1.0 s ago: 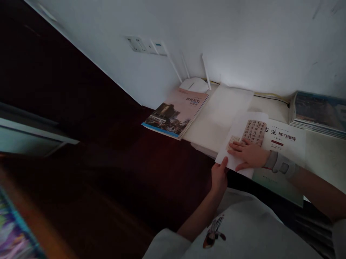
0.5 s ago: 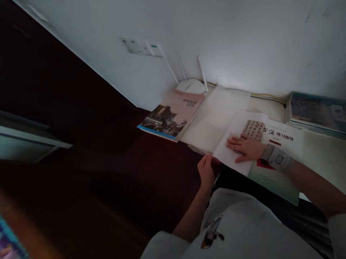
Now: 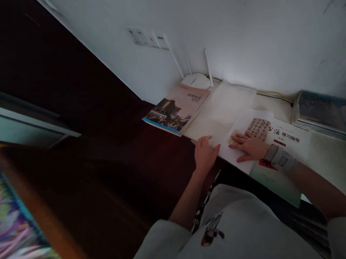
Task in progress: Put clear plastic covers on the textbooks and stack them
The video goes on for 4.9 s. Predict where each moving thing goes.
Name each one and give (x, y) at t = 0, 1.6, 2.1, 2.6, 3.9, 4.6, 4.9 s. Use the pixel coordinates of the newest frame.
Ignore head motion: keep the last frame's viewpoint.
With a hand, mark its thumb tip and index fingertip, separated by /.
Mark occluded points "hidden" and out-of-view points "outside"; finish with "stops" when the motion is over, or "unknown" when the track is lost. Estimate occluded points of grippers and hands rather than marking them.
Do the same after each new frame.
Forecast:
white and green calligraphy textbook: (269, 153) (261, 149) (262, 147) (260, 145) (265, 156) (259, 151) (257, 152)
clear plastic book cover: (217, 137) hidden (231, 122) (224, 120) (237, 125) (245, 114) (245, 117)
right hand: (237, 162)/(229, 147) (255, 106)/(261, 103) (258, 99)/(259, 104) (260, 99)/(260, 103) (271, 110)/(271, 111) (276, 112)/(279, 116) (276, 114)/(279, 118)

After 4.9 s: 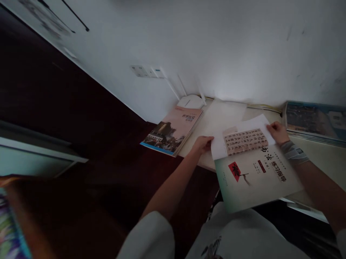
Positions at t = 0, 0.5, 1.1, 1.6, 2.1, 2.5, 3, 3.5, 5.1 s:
white and green calligraphy textbook: (253, 165) (251, 165) (249, 162) (248, 159) (252, 169) (250, 167) (248, 156) (256, 160) (273, 165)
clear plastic book cover: (238, 131) (238, 130) (243, 123) (248, 121) (252, 167) (252, 164) (251, 154) (256, 160) (273, 165)
right hand: (267, 125)/(270, 129) (265, 122)/(267, 126) (272, 131)/(276, 133) (280, 125)/(282, 129) (299, 154)/(296, 147) (268, 199)/(264, 186) (273, 151)/(265, 149) unknown

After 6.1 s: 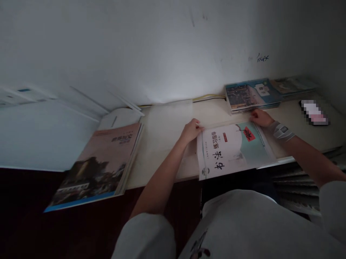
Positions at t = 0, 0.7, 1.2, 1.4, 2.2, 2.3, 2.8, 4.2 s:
white and green calligraphy textbook: (234, 148) (236, 145) (231, 138) (232, 141) (222, 123) (224, 120) (224, 101) (235, 143)
clear plastic book cover: (234, 148) (236, 145) (231, 138) (232, 141) (222, 121) (224, 118) (224, 99) (235, 143)
left hand: (203, 128)/(201, 125) (246, 171)/(247, 152) (200, 130)/(199, 128) (210, 126)/(210, 127) (185, 112)/(182, 111) (181, 103)/(179, 105) (178, 74)/(180, 84) (232, 133)/(230, 124)
right hand: (249, 118)/(250, 116) (251, 118)/(250, 118) (254, 115)/(252, 116) (254, 116)/(252, 117) (262, 94)/(263, 94) (260, 88)/(263, 89) (261, 60)/(262, 67) (238, 135)/(234, 125)

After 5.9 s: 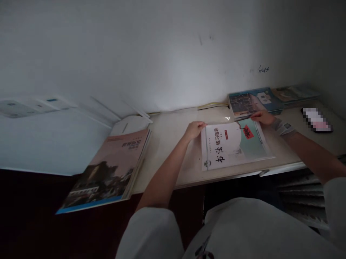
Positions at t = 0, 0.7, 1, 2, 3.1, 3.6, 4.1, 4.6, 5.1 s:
clear plastic book cover: (236, 142) (235, 149) (234, 149) (234, 148) (233, 148) (235, 148) (236, 148) (235, 148) (234, 145)
left hand: (207, 126)/(205, 131) (210, 164)/(210, 164) (209, 161)/(209, 164) (243, 170)/(241, 156) (242, 176)/(238, 155) (205, 169)/(209, 164) (203, 164)/(205, 166) (198, 140)/(200, 140) (207, 129)/(206, 129)
right hand: (249, 118)/(250, 120) (266, 153)/(263, 152) (263, 148)/(266, 151) (260, 145)/(264, 149) (248, 165)/(245, 157) (270, 155)/(264, 153) (273, 150)/(270, 155) (268, 133)/(265, 134) (253, 122)/(256, 124)

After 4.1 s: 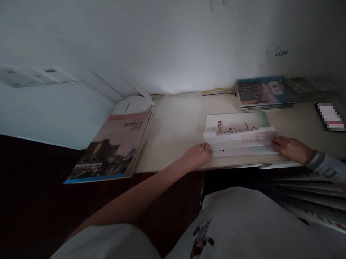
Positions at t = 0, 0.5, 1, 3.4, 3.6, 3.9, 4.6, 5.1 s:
white and green calligraphy textbook: (239, 135) (239, 139) (237, 136) (264, 90) stops
clear plastic book cover: (239, 139) (239, 139) (237, 136) (264, 90) stops
left hand: (204, 152)/(206, 154) (201, 127)/(202, 128) (210, 117)/(210, 117) (238, 110)/(246, 106) (237, 111)/(245, 107) (239, 110)/(245, 107) (239, 110)/(242, 107) (241, 110)/(242, 104)
right hand: (278, 145)/(273, 149) (276, 127)/(272, 128) (260, 114)/(262, 117) (264, 101)/(262, 100) (264, 104)/(263, 107) stops

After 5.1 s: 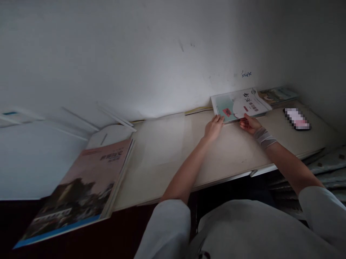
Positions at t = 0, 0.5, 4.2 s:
left hand: (223, 124)/(224, 118) (224, 124)/(223, 117) (161, 153)/(167, 150)

